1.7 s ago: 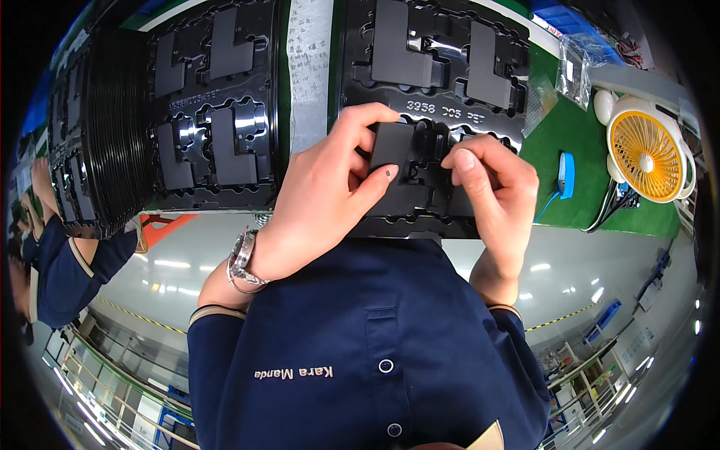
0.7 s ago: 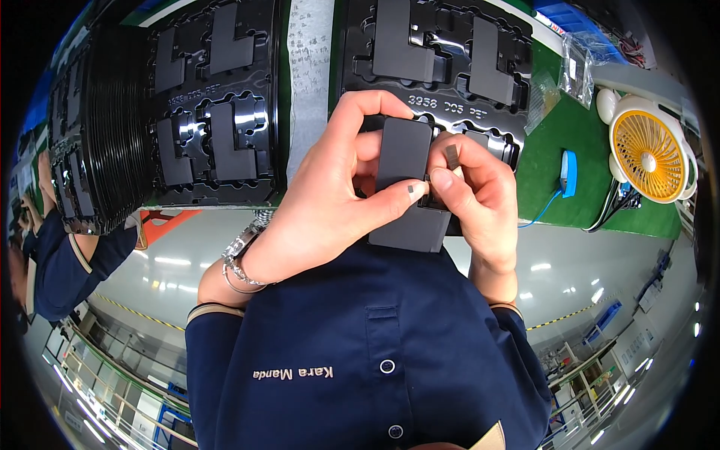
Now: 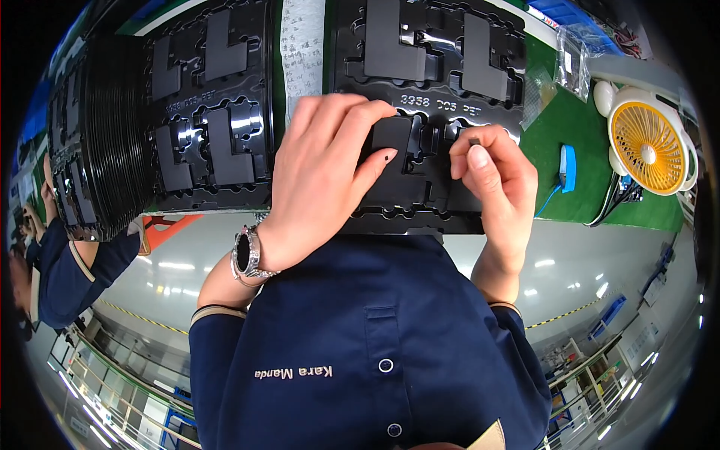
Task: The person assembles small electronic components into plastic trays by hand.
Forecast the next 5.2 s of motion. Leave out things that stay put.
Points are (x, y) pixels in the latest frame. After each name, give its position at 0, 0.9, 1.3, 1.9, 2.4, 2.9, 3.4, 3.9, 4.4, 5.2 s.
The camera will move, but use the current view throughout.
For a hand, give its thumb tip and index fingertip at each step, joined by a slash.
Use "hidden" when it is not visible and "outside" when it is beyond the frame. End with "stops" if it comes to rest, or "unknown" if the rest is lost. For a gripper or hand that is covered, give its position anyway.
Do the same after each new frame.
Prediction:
dark gray L-shaped component: (394, 169) (379, 124) stops
dark gray L-shaped component: (464, 197) (464, 197) (464, 197) (464, 197) (476, 179) (452, 174) (441, 174) (449, 172) (454, 171) (465, 173)
small flat metal blade: (474, 142) (424, 182) (419, 178) hidden hidden hidden hidden hidden hidden hidden
left hand: (376, 151)/(382, 115) (388, 184)/(408, 105) (391, 173)/(439, 108) (456, 180)/(478, 149) (479, 199)/(496, 162) (467, 186)/(472, 168) (456, 183)/(462, 163) unknown
right hand: (468, 150)/(454, 149) (413, 186)/(418, 185) (411, 181)/(423, 185) (537, 164)/(528, 179) (527, 176)/(522, 188) (490, 178)/(486, 181) (475, 174)/(472, 176) (474, 168)/(471, 172) (531, 156)/(518, 161) (510, 146)/(499, 149)

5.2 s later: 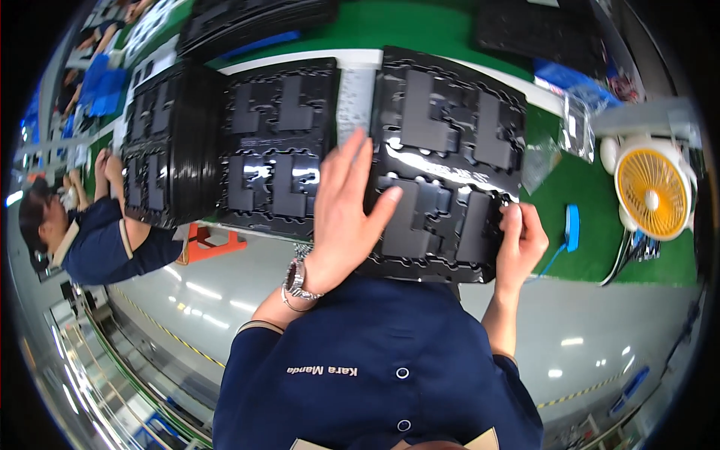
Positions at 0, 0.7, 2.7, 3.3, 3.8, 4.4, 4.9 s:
dark gray L-shaped component: (243, 111) (239, 116) (415, 123) stops
black plastic tray of components: (273, 146) (279, 150) (442, 170) stops
clear sheet of small black stickers: (540, 164) (540, 164) (449, 214) (438, 201) (440, 216) (457, 211) (458, 207)
left hand: (394, 191)/(368, 140) (223, 179)/(213, 160) (435, 205)/(443, 194) (433, 207)/(436, 203) (430, 215)/(432, 205) (417, 216)/(422, 206) (428, 214)/(430, 207)
right hand: (513, 206)/(505, 209) (528, 194)/(516, 200) (486, 191)/(503, 170) (447, 209)/(456, 212) (443, 220)/(453, 225) (434, 219)/(444, 220) (443, 215)/(452, 217)

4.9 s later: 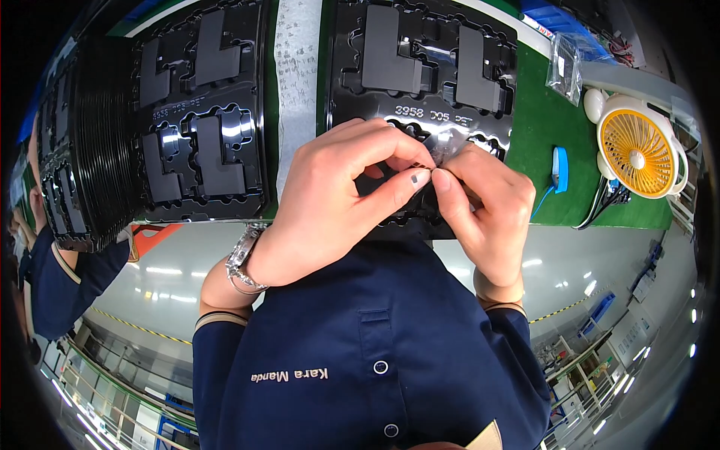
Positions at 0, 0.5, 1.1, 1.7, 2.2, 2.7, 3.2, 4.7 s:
clear sheet of small black stickers: (438, 155) (438, 163) (437, 160) (440, 163) (442, 164) (441, 164) (436, 172) (431, 174)
left hand: (416, 176)/(418, 166) (404, 182)/(411, 171) (408, 175)/(412, 165) (411, 182)/(413, 169) (406, 188)/(411, 175) (405, 191)/(408, 178) (410, 186)/(412, 176) (411, 189)/(414, 177)
right hand: (434, 174)/(446, 178) (426, 191)/(437, 191) (433, 176)/(444, 176) (430, 190)/(438, 190) (428, 191)/(440, 191) (428, 196)/(439, 194) (439, 183)/(447, 184) (433, 185)/(445, 185)

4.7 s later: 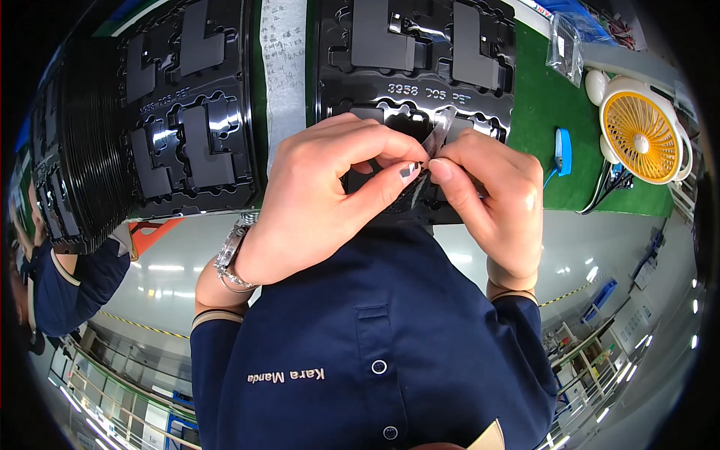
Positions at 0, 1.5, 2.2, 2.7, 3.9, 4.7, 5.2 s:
clear sheet of small black stickers: (429, 154) (412, 187) (425, 168) (436, 159) (404, 150) (408, 152) (411, 153)
left hand: (407, 170)/(410, 158) (397, 175)/(406, 166) (406, 167)/(410, 155) (410, 158)/(417, 138) (409, 161)/(413, 152) (410, 168)/(406, 157) (406, 162)/(408, 150)
right hand: (430, 166)/(443, 165) (422, 189)/(436, 186) (437, 163)/(449, 163) (458, 141)/(466, 148) (431, 159)/(445, 164) (424, 176)/(435, 175) (427, 169)/(438, 165)

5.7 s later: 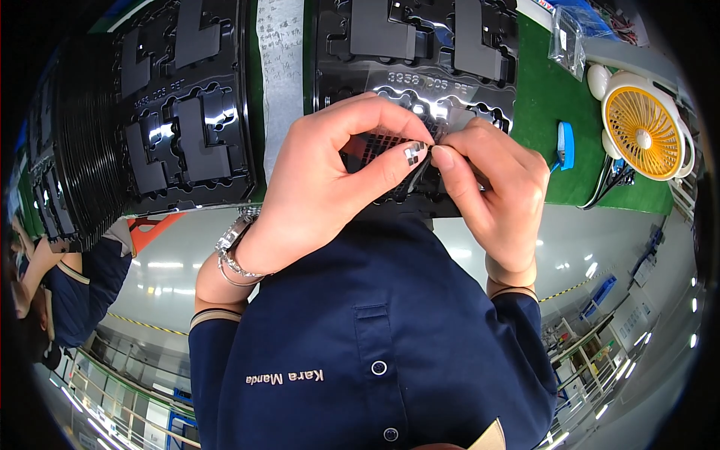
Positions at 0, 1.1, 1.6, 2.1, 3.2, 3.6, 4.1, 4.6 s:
clear sheet of small black stickers: (414, 146) (419, 147) (420, 149) (420, 152) (420, 150) (420, 149) (424, 152) (425, 162)
right hand: (436, 151)/(449, 155) (434, 152)/(445, 151) (434, 150)/(448, 151) (433, 164)/(444, 166) (431, 163)/(448, 165) (422, 168)/(439, 170) (440, 144)/(450, 146) (437, 160)/(451, 160)

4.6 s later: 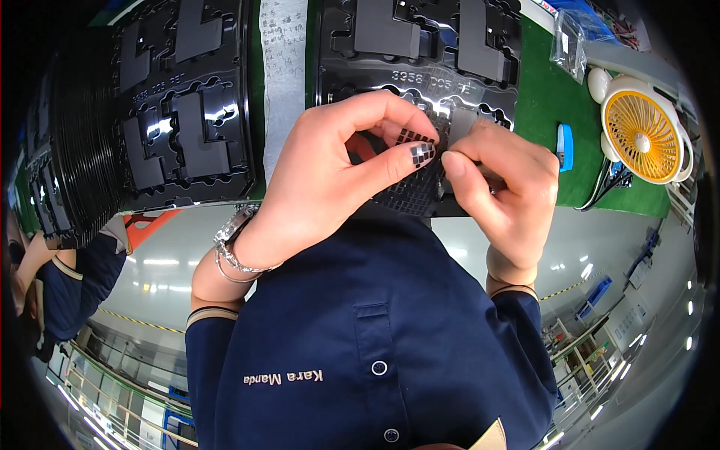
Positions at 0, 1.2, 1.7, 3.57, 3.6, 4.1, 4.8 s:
dark gray L-shaped component: (378, 24) (378, 24) (378, 24) (378, 24) (378, 24) (368, 29) (394, 141)
clear sheet of small black stickers: (425, 161) (427, 160) (424, 154) (539, 95) stops
left hand: (420, 156)/(419, 138) (417, 162)/(418, 147) (412, 156)/(416, 146) outside outside (394, 39)/(403, 23) (412, 149)/(419, 128)
right hand: (440, 159)/(454, 160) (439, 158)/(451, 158) (427, 161)/(445, 163) (567, 99)/(567, 108) (569, 101)/(569, 111) (505, 118)/(507, 124) (439, 142)/(442, 146)

